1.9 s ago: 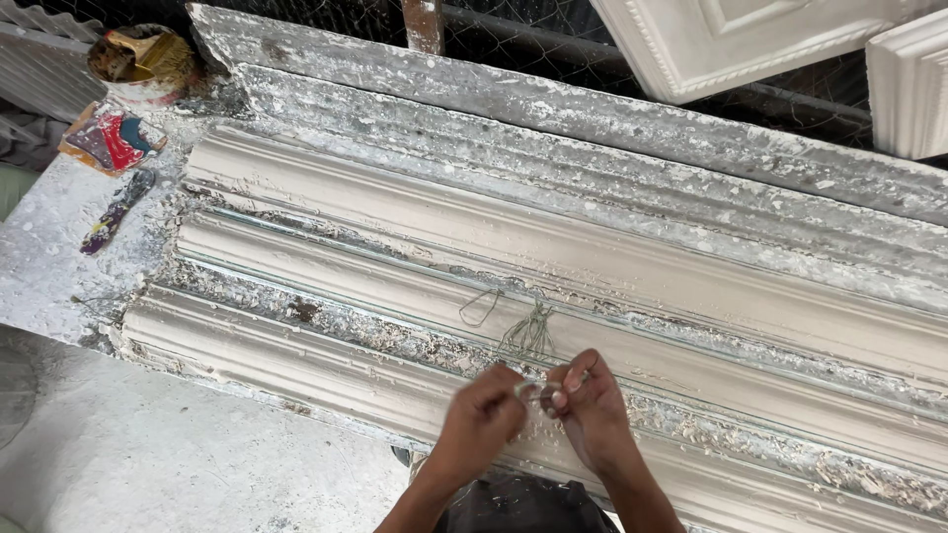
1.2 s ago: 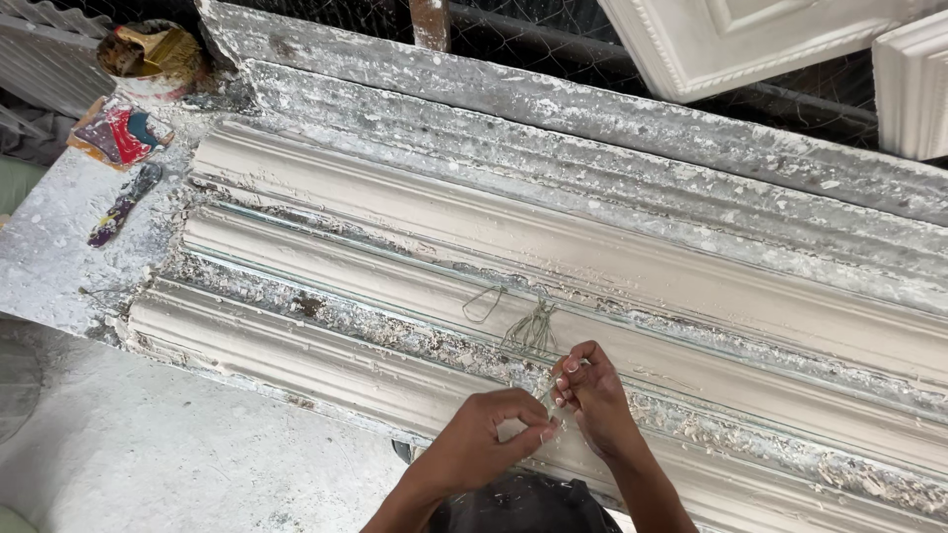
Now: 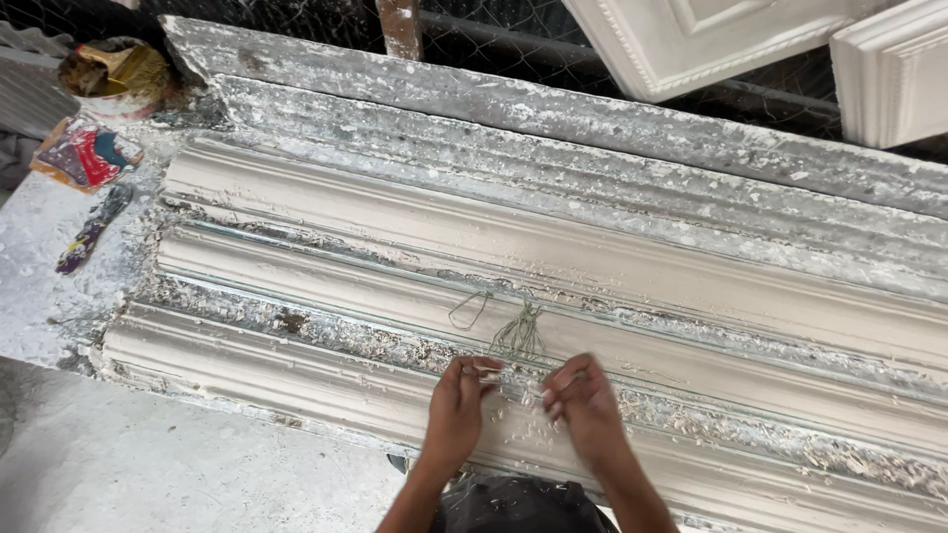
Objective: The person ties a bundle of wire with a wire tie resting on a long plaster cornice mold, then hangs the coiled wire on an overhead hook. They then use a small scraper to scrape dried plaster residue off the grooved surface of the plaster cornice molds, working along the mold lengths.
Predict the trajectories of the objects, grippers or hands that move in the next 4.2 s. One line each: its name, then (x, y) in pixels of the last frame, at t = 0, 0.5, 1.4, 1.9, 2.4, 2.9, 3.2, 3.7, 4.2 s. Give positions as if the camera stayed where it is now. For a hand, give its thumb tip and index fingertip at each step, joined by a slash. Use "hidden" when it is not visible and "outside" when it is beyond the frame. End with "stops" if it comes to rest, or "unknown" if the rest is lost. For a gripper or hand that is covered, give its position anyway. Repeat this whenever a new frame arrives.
bundle of wire loops: (518, 330) (518, 330) (518, 330) (518, 330) (518, 330) (518, 330) (527, 336) (528, 336) (554, 340)
single wire loop: (468, 311) (468, 311) (468, 311) (468, 311) (479, 316) (493, 310) hidden hidden hidden
wire tie loop: (518, 378) (544, 402) (509, 375) (514, 372) (564, 361) (556, 378) (554, 373) (591, 379) hidden
left hand: (472, 365)/(492, 371) (526, 421)/(523, 422) (483, 389)/(479, 391) (466, 373)/(459, 371) (463, 348)/(472, 338) (482, 354)/(486, 343) (514, 381)/(516, 364) (502, 375)/(508, 365) (538, 391)/(543, 371)
right hand: (555, 379)/(562, 385) (574, 365)/(575, 369) (533, 358)/(534, 365) (528, 365)/(532, 366) (581, 355)/(580, 347) (554, 377)/(566, 368) (552, 378)/(557, 375) (611, 394)/(613, 390) (569, 395)/(565, 377)

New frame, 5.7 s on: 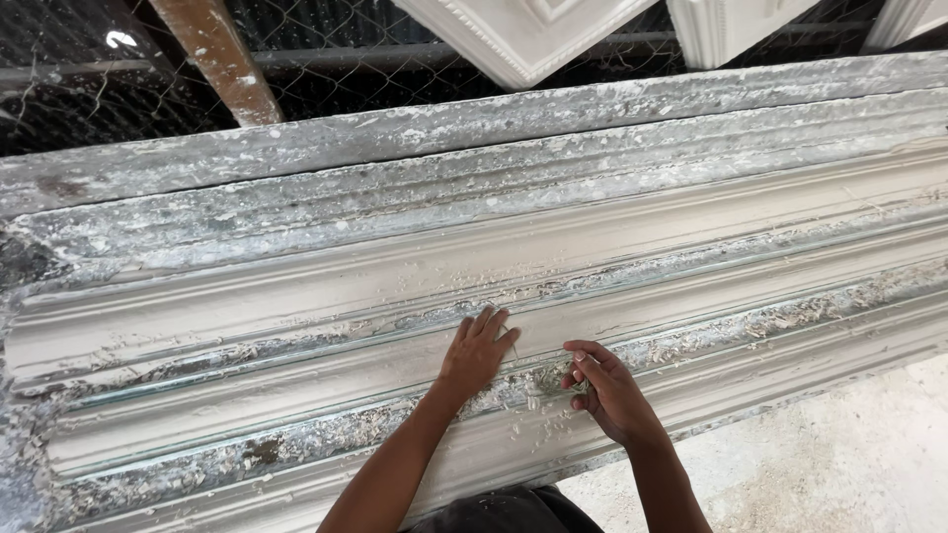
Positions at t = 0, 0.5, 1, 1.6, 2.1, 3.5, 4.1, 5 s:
bundle of wire loops: (552, 379) (546, 359) (596, 352) (708, 161) outside hidden hidden hidden
left hand: (501, 347)/(516, 331) (533, 350)/(530, 342) (582, 364)/(572, 300) (693, 146)/(694, 120) outside (413, 526)/(370, 497) (140, 531)/(109, 511) (52, 503)/(37, 478)
right hand: (583, 358)/(567, 349) (565, 355)/(557, 324) (615, 351)/(580, 309) (738, 126)/(725, 80) outside (366, 491)/outside (324, 447)/(321, 439) (279, 488)/(275, 479)

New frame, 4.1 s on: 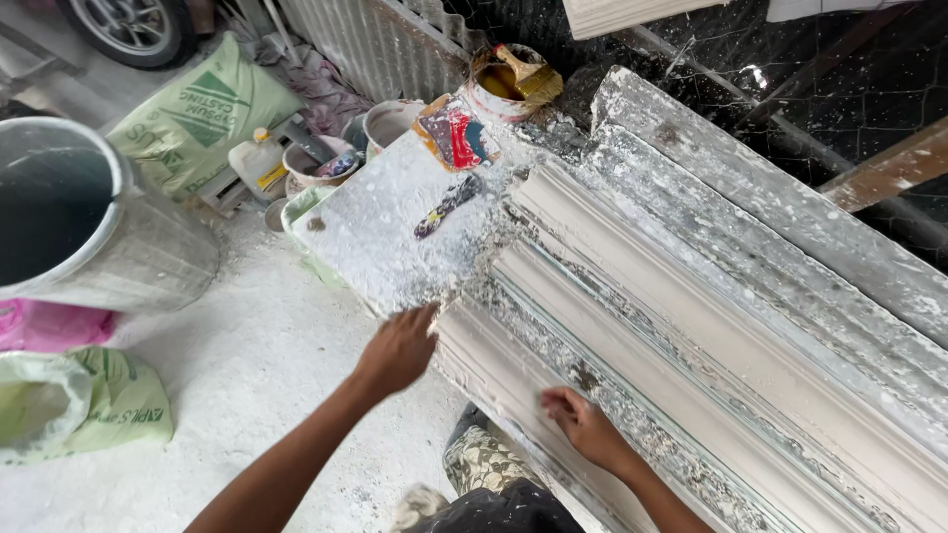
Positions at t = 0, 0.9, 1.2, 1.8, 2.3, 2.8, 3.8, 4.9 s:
small purple-handled scraper: (447, 207) (420, 220) (353, 217) (333, 207) (506, 325) (526, 358) (568, 204) (491, 225)
left hand: (435, 332)/(428, 302) (413, 268)/(412, 245) (362, 231)/(367, 221) (345, 257)/(342, 237) (491, 381)/(492, 376) (486, 388)/(511, 357) (544, 245)/(547, 234) (473, 279)/(469, 264)
right hand: (549, 407)/(542, 398) (504, 398)/(502, 388) (484, 362)/(478, 357) (501, 360)/(496, 355) (456, 404)/(505, 379) (510, 407)/(524, 382) (578, 261)/(569, 240) (502, 223)/(510, 223)

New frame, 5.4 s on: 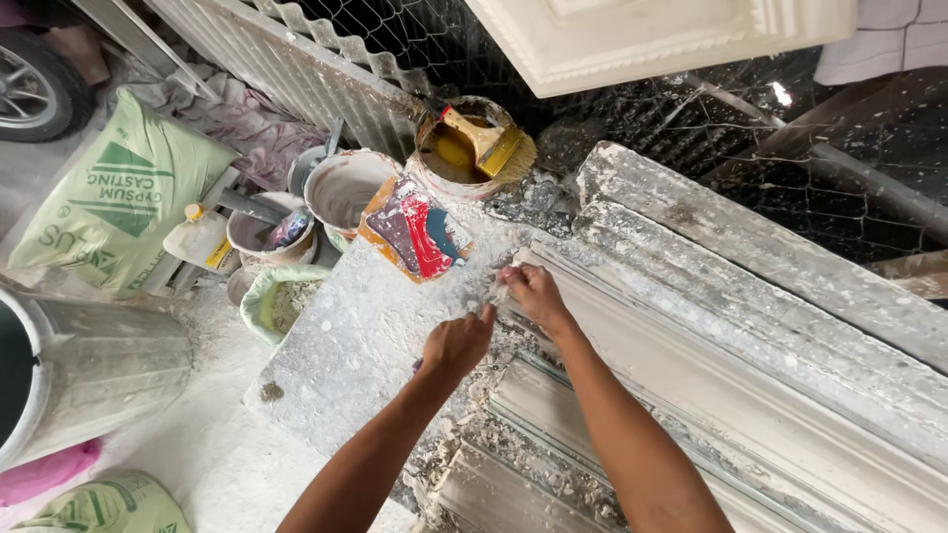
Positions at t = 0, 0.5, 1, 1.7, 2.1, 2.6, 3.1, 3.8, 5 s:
small purple-handled scraper: (483, 308) (509, 316) (520, 300) (509, 315) (502, 320) (511, 301) (499, 304) (509, 292) (500, 320)
left hand: (477, 331)/(482, 310) (488, 351)/(495, 330) (505, 315)/(508, 305) (486, 352)/(491, 341) (514, 313)/(516, 307) (496, 325)/(500, 317) (493, 307)/(494, 307) (526, 286)/(522, 283) (495, 318)/(487, 320)
right hand: (492, 262)/(487, 268) (548, 284)/(557, 295) (553, 289)/(562, 292) (557, 307)/(560, 311) (549, 298)/(557, 302) (554, 302)/(556, 303) (549, 307)/(553, 310) (547, 308)/(552, 310) (560, 309)/(562, 310)

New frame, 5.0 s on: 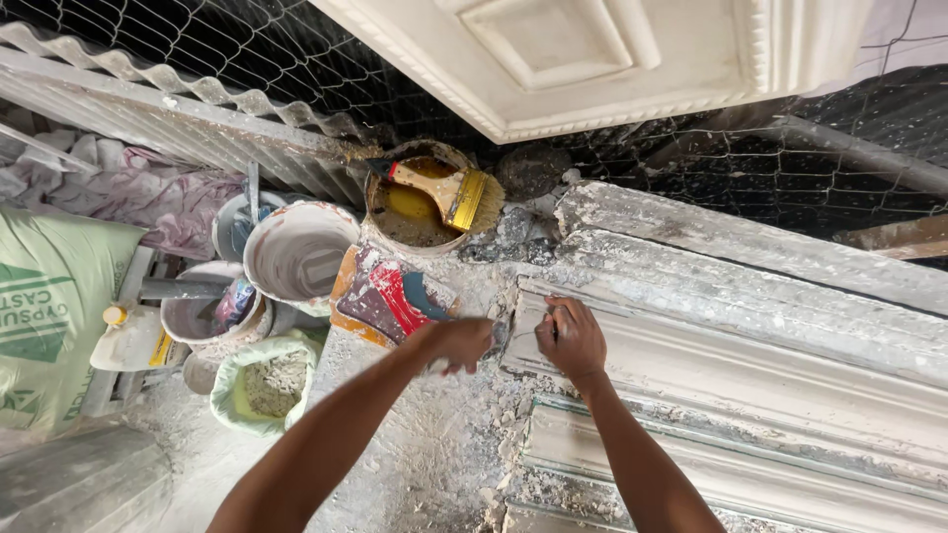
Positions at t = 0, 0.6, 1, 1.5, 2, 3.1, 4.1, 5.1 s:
small purple-handled scraper: (490, 338) (497, 339) (499, 326) (546, 351) (547, 306) (851, 369) (895, 390) outside
left hand: (486, 339)/(477, 340) (488, 345)/(482, 331) (504, 347)/(498, 340) (541, 380)/(537, 350) (507, 299)/(534, 291) (827, 351)/(818, 350) (869, 374)/(891, 376) outside
right hand: (549, 317)/(552, 316) (544, 318)/(546, 308) (541, 303)/(548, 301) (649, 423)/(660, 404) (675, 417)/(697, 391) (832, 455)/(853, 432) outside outside

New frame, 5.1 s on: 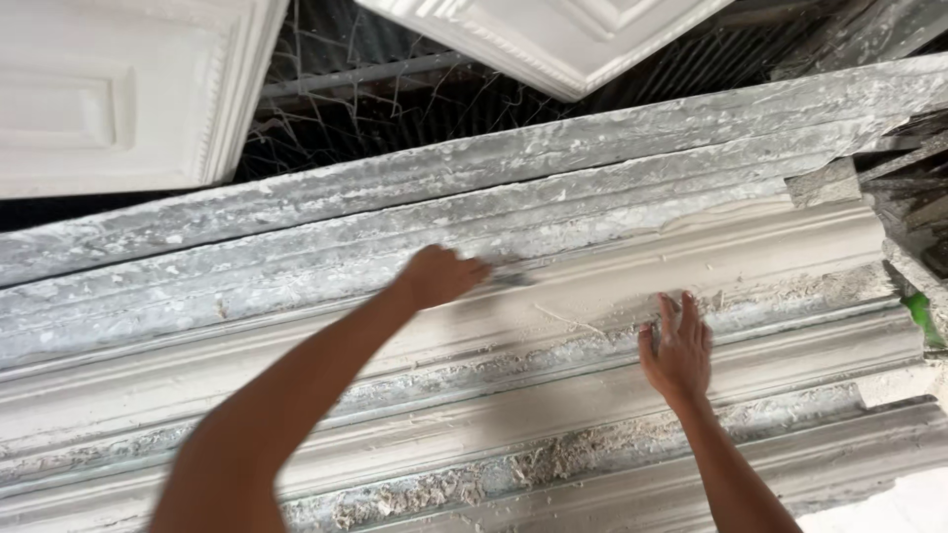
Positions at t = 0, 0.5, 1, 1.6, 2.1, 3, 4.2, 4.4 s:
small purple-handled scraper: (499, 275) (590, 248) (673, 237) (631, 253) (726, 239) (681, 372) (837, 350) (833, 358)
left hand: (468, 277)/(489, 265) (564, 250)/(568, 249) (645, 240)/(639, 235) (612, 255)/(599, 252) (706, 237)/(706, 230) (680, 404)/(679, 394) (705, 263)/(701, 232) (700, 275)/(689, 241)
right hand: (644, 324)/(665, 292) (609, 338)/(629, 305) (792, 297)/(814, 265) (782, 302)/(805, 273) (775, 308)/(796, 283) (759, 335)/(762, 312) (869, 365)/(849, 369) (840, 363)/(818, 346)

